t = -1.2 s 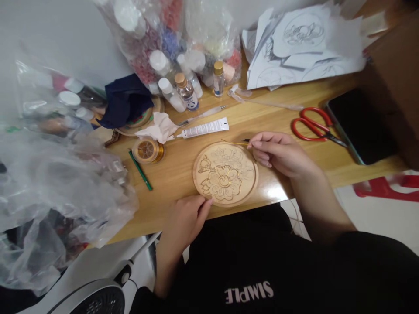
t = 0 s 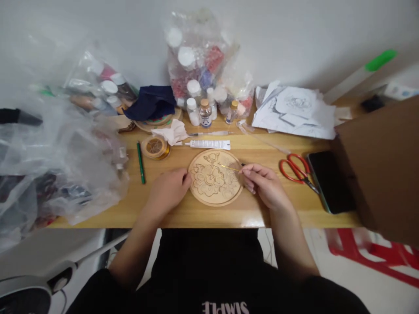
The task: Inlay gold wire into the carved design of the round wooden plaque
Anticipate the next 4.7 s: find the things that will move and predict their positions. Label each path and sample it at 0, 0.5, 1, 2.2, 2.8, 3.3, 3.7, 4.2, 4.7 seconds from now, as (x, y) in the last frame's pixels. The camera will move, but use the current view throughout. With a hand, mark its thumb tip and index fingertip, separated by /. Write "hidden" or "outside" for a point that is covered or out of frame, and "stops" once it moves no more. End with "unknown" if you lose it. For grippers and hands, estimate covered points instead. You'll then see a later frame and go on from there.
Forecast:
thin gold wire strand: (232, 169) (227, 182) (214, 181) (217, 174) (223, 163) (222, 162) (224, 161) (225, 175) (226, 175)
left hand: (188, 175)/(184, 186) (192, 181)/(196, 178) (193, 186)/(193, 189) (195, 180)/(196, 182) (189, 176)/(190, 172) (189, 177)/(191, 172) (184, 174)/(186, 168) (202, 183)/(205, 179) (203, 183)/(207, 179)
right hand: (242, 170)/(241, 175) (230, 184)/(230, 187) (217, 182)/(216, 184) (222, 175)/(222, 175) (229, 165)/(228, 168) (231, 166)/(227, 162) (235, 167)/(227, 160) (228, 178)/(217, 167) (230, 176)/(223, 163)

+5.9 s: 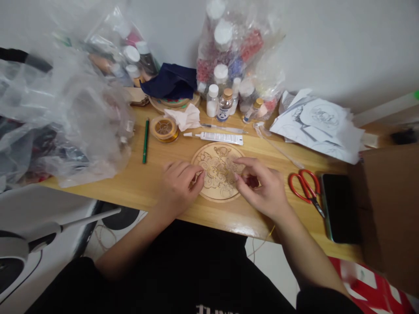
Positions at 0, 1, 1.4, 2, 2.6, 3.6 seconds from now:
thin gold wire strand: (232, 175) (244, 150) hidden hidden (275, 150) (275, 150)
white glue tube: (221, 138) (221, 138) (207, 137) (258, 135) (292, 182) (259, 195)
left hand: (203, 171)/(202, 174) (215, 223)/(205, 220) (214, 218)/(207, 215) (213, 206)/(204, 209) (207, 142)/(209, 138) (249, 178)/(261, 170)
right hand: (237, 175)/(232, 165) (229, 140)/(228, 140) (204, 135)/(205, 133) (251, 140)/(247, 128) (294, 202)/(291, 186) (268, 203)/(265, 199)

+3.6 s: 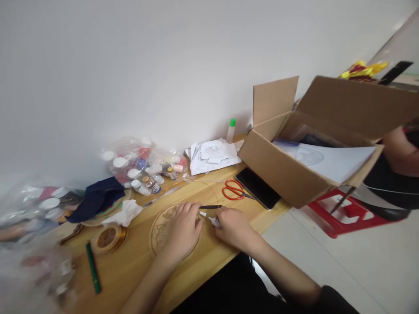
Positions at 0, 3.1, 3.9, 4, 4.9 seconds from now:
zip bag with black sheet: (314, 140) hidden (63, 189) (76, 186) (131, 164)
left hand: (196, 218)/(200, 206) (149, 221)/(151, 222) (99, 195)/(104, 189) (103, 194)/(106, 190) (135, 180)/(142, 176)

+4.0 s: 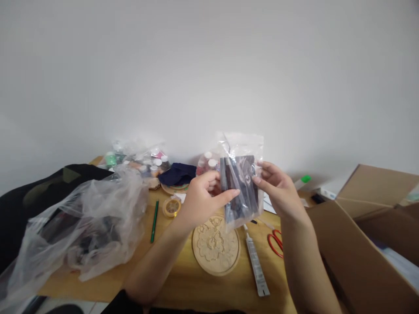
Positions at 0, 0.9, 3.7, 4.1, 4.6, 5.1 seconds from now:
zip bag with black sheet: (241, 181) (253, 179) hidden hidden hidden hidden
large translucent plastic bag of supplies: (82, 229) (82, 229) (82, 229) (96, 217) (95, 231) (124, 238)
left hand: (238, 191)/(230, 186) (239, 188)/(238, 186) (177, 215)/(171, 215) (123, 233)/(122, 221) (137, 272)/(143, 263) (127, 270)/(131, 246)
right hand: (252, 176)/(254, 165) (266, 177)/(266, 169) unknown

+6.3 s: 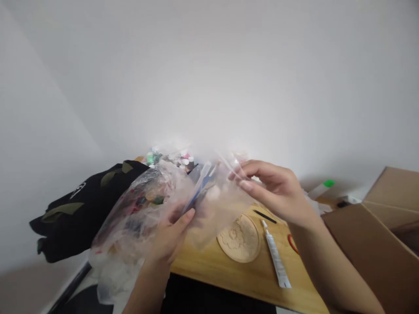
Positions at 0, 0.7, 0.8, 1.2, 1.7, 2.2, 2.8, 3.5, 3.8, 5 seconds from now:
large translucent plastic bag of supplies: (141, 222) (141, 222) (141, 222) (141, 222) (141, 222) (141, 222) (141, 222) (150, 230) (156, 222) (146, 187)
clear zip bag with blue brush: (211, 196) (217, 206) (217, 206) (210, 218) (146, 209) (174, 209) (188, 212) (162, 176) (158, 191) hidden
palette knife with dark handle: (208, 181) (219, 199) (218, 198) (224, 188) (200, 225) (198, 239) stops
left hand: (197, 211)/(194, 202) (205, 213)/(205, 209) (203, 213)/(205, 209) (189, 224)/(188, 219) (137, 220)/(134, 218) (155, 223)/(150, 213) (170, 233)/(169, 215) (181, 248)/(172, 219) (175, 249)/(175, 230) (119, 158)/(121, 159)
right hand: (240, 179)/(234, 180) (232, 198)/(241, 201) (232, 197)/(239, 198) (248, 171)/(253, 176) (208, 204)/(212, 205) (201, 202)/(204, 213) (199, 193)/(202, 193) (183, 160)/(180, 160) (170, 174)/(164, 174) (154, 157)/(152, 160)

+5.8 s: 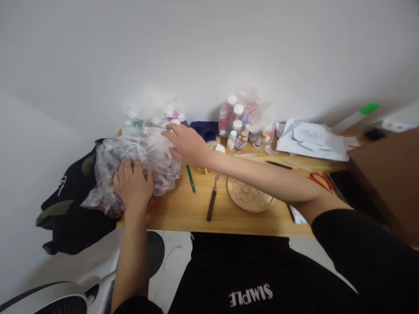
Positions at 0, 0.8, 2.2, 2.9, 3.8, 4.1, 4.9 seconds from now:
palette knife with dark handle: (213, 200) (213, 198) (219, 184) (191, 235) (161, 291) (156, 293) (133, 312)
crumpled white tissue: (220, 149) (220, 149) (219, 153) (180, 196) (160, 242) (176, 211) (162, 270)
left hand: (152, 171)/(142, 161) (212, 195)/(209, 201) (216, 177)/(211, 186) (194, 220)/(196, 228) (166, 278)/(169, 298) (164, 286)/(166, 310) (138, 291)/(148, 304)
right hand: (172, 148)/(164, 138) (304, 157)/(302, 159) (220, 152)/(221, 155) (175, 209)/(182, 204) (150, 250)/(160, 244) (166, 222)/(173, 215) (167, 273)/(172, 273)

